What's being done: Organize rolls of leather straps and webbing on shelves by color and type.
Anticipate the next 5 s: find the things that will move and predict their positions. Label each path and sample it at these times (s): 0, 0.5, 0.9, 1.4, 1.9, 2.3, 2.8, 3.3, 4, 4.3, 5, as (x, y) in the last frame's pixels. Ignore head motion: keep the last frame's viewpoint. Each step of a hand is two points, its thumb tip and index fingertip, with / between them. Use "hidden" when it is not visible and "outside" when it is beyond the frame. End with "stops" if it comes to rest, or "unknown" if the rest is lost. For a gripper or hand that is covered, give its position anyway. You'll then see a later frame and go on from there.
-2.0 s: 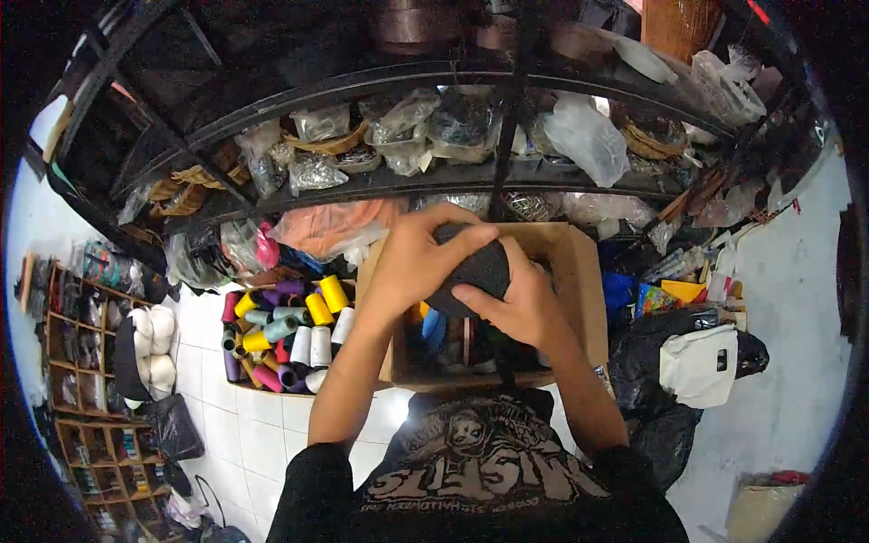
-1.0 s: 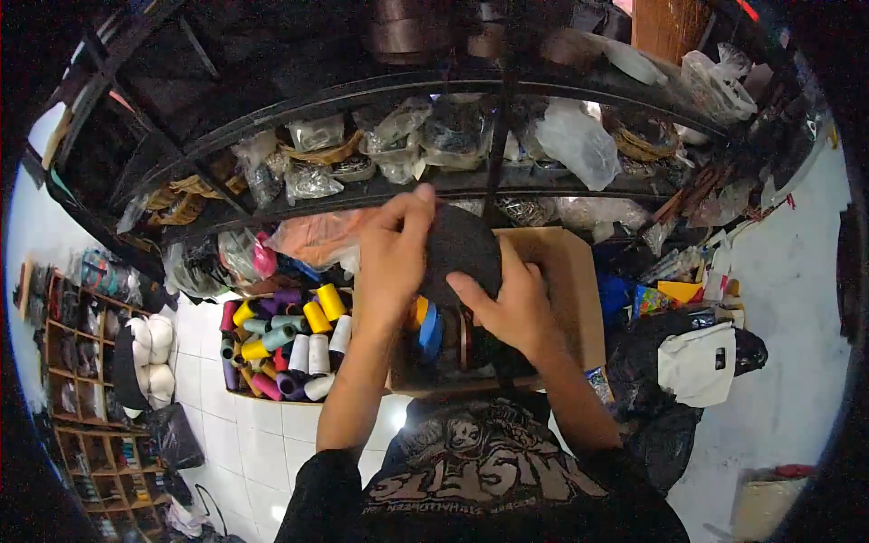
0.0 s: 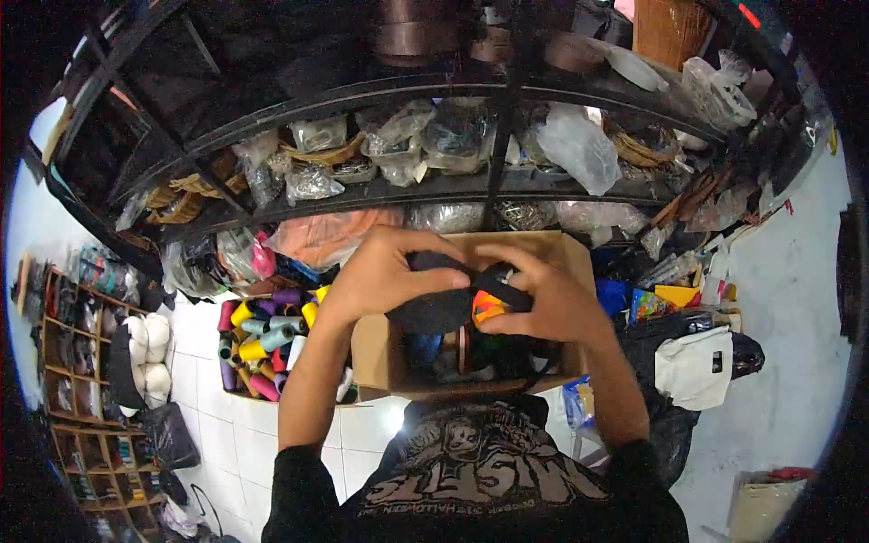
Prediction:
small black webbing roll: (432, 292) (468, 268) (463, 275) (473, 276) (480, 270) (487, 250) (466, 268) (488, 264) (502, 228) (488, 255) (512, 220)
left hand: (460, 278)/(457, 260) (471, 224)/(469, 214) (476, 237)/(472, 236) (497, 246)/(484, 240) (493, 223)/(491, 227) (456, 190)/(473, 202) (484, 242)/(478, 226) (506, 226)/(500, 219) (450, 171)/(484, 183) (508, 220)/(507, 218) (454, 171)/(495, 185)
right hand: (489, 323)/(492, 258) (456, 296)/(475, 251) (457, 306)/(474, 262) (464, 296)/(488, 248) (471, 289)/(493, 254) (474, 268)/(506, 238) (469, 297)/(494, 241) (479, 281)/(498, 243) (494, 244)/(510, 220) (486, 271)/(498, 235) (534, 211)/(561, 174)

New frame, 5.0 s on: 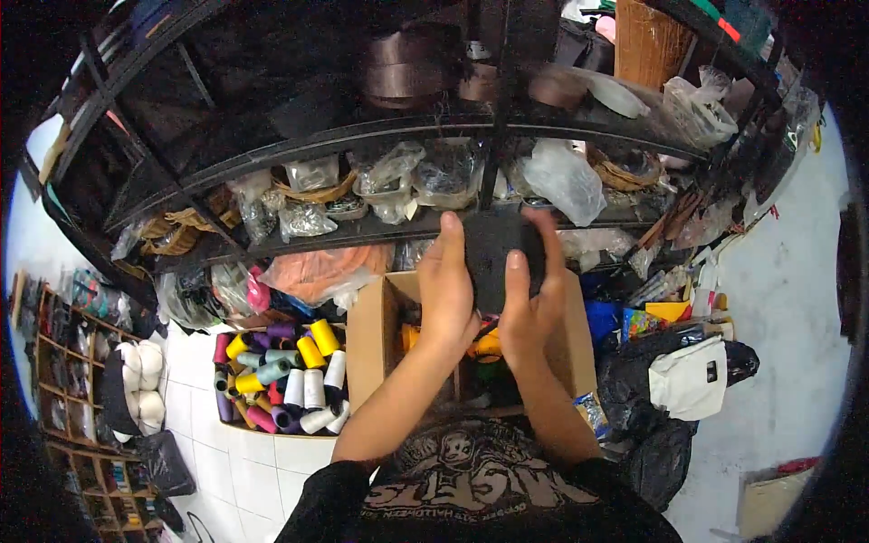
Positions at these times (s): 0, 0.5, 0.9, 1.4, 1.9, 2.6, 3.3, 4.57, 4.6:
small black webbing roll: (500, 261) (493, 257) (497, 260) (491, 252) (491, 262) (498, 234) (508, 190) (588, 175) (596, 168)
left hand: (443, 215)/(482, 226) (464, 204)/(489, 220) (455, 197)/(487, 220) (440, 200)/(476, 214) (455, 203)/(482, 220) (435, 204)/(477, 205) (446, 145)/(483, 157) (438, 146)/(468, 149) (413, 145)/(445, 146)
right hand: (520, 252)/(545, 214) (502, 254)/(508, 216) (513, 241)/(515, 210) (494, 248)/(517, 208) (490, 258)/(503, 214) (515, 249)/(545, 203) (525, 251)/(571, 159) (572, 212)/(638, 138) (581, 199)/(642, 132)

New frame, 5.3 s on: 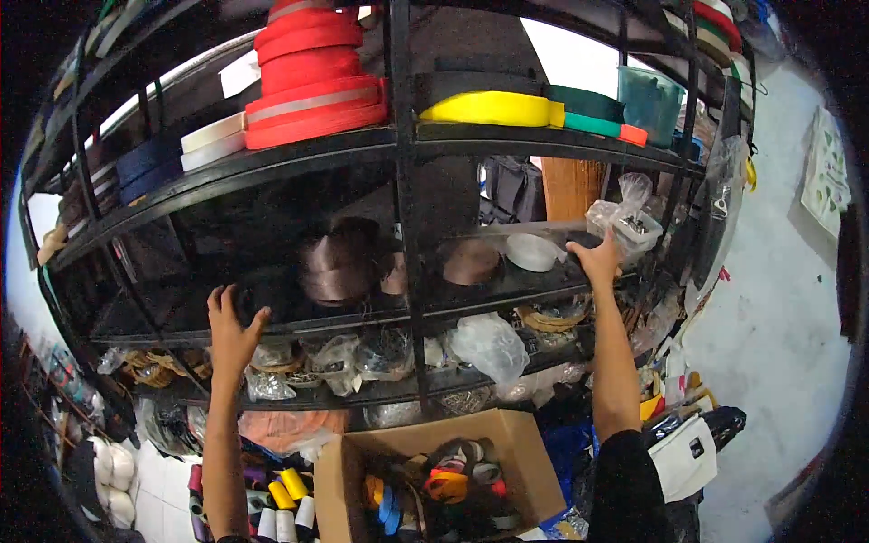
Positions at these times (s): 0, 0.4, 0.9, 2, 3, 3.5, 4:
large black webbing roll: (267, 299) (270, 298) (271, 295) (277, 313) (462, 386) (502, 391) (479, 395)
left hand: (262, 310)/(232, 285) (268, 309)/(237, 286) (253, 293)/(233, 285) (248, 323)/(251, 301) (460, 389)/(452, 315) (507, 399)/(498, 334) (473, 403)/(462, 367)
right hand: (570, 244)/(611, 225) (565, 252)/(611, 233) (556, 248)/(561, 235) (300, 302)/(310, 283) (486, 385)/(472, 331) (534, 356)/(511, 334) (579, 267)/(558, 267)

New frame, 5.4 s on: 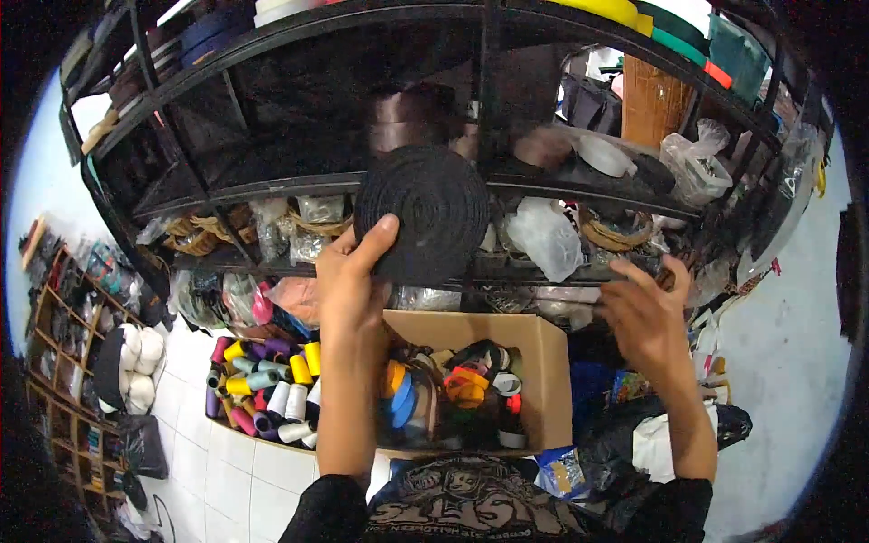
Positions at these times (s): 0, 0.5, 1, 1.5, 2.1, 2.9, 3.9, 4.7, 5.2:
large black webbing roll: (421, 217) (492, 283) (483, 331) (500, 355) (526, 339) (616, 57) outside outside outside
left hand: (392, 223)/(396, 214) (451, 286)/(455, 277) (455, 328)/(460, 303) (486, 344)/(489, 310) (506, 273)/(509, 247) outside/(582, 7) outside outside outside
right hand: (613, 310)/(614, 302) (606, 223)/(605, 210) (560, 268)/(537, 253) (567, 326)/(535, 290) (561, 321)/(535, 284) (605, 133)/(714, 35) outside outside (682, 54)/(680, 65)

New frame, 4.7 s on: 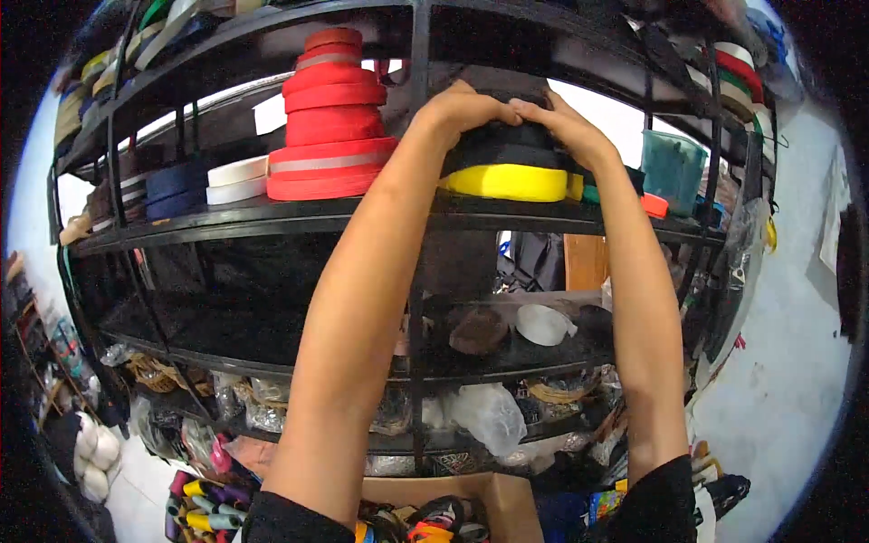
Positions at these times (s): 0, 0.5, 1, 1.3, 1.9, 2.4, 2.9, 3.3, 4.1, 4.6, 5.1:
small black webbing roll: (590, 323) (590, 323) (584, 315) (588, 312) (649, 228) (536, 72) (494, 79) (505, 76) hidden hidden hidden
large black webbing roll: (500, 133) (487, 117) (493, 114) (493, 113) (494, 117) (506, 123) (495, 124) (510, 119) hidden hidden hidden
left hand: (514, 118)/(500, 104) (514, 107)/(461, 91) (521, 99)/(478, 92) (523, 92)/(460, 87) (513, 97)/(486, 92) (513, 103)/(499, 84) (502, 107)/(473, 89) (515, 147)/(473, 109) outside outside outside
right hand: (511, 105)/(521, 90) (611, 203)/(610, 212) (577, 336)/(598, 280) (579, 331)/(592, 292) (649, 260)/(636, 193) (499, 66)/(514, 68) (466, 88)/(491, 85) (534, 52)/(549, 43) outside outside outside

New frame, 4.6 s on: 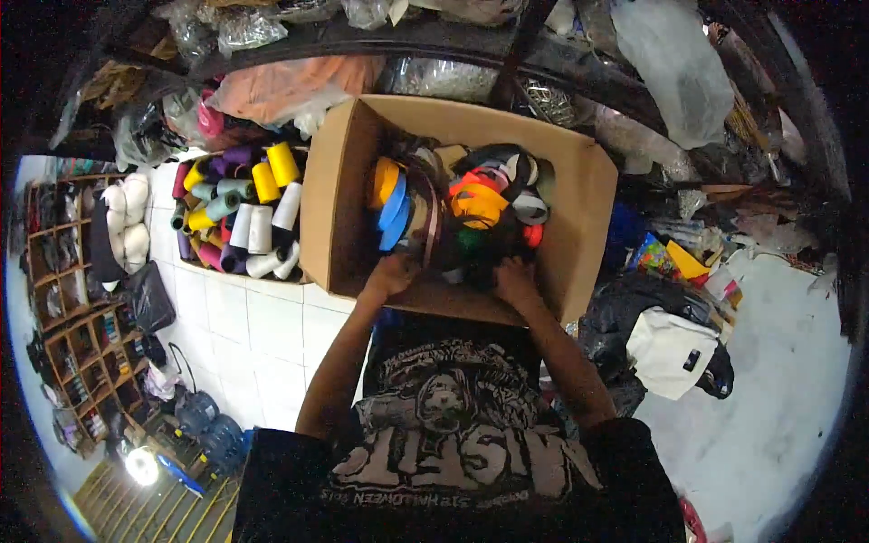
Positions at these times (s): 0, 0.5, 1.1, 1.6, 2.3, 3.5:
dark glossy webbing roll: hidden hidden (478, 267) (474, 264) (476, 255) (499, 202)
left hand: (422, 270)/(416, 258) (420, 267)/(415, 258) (417, 265)/(412, 256) (418, 264)/(414, 255) (442, 243)/(443, 228) (448, 246)/(429, 171)
right hand: (495, 293)/(502, 273) (472, 274)/(500, 263) (492, 245)/(499, 246) (491, 284)/(499, 276) (505, 259)/(509, 240) (560, 202)/(557, 163)

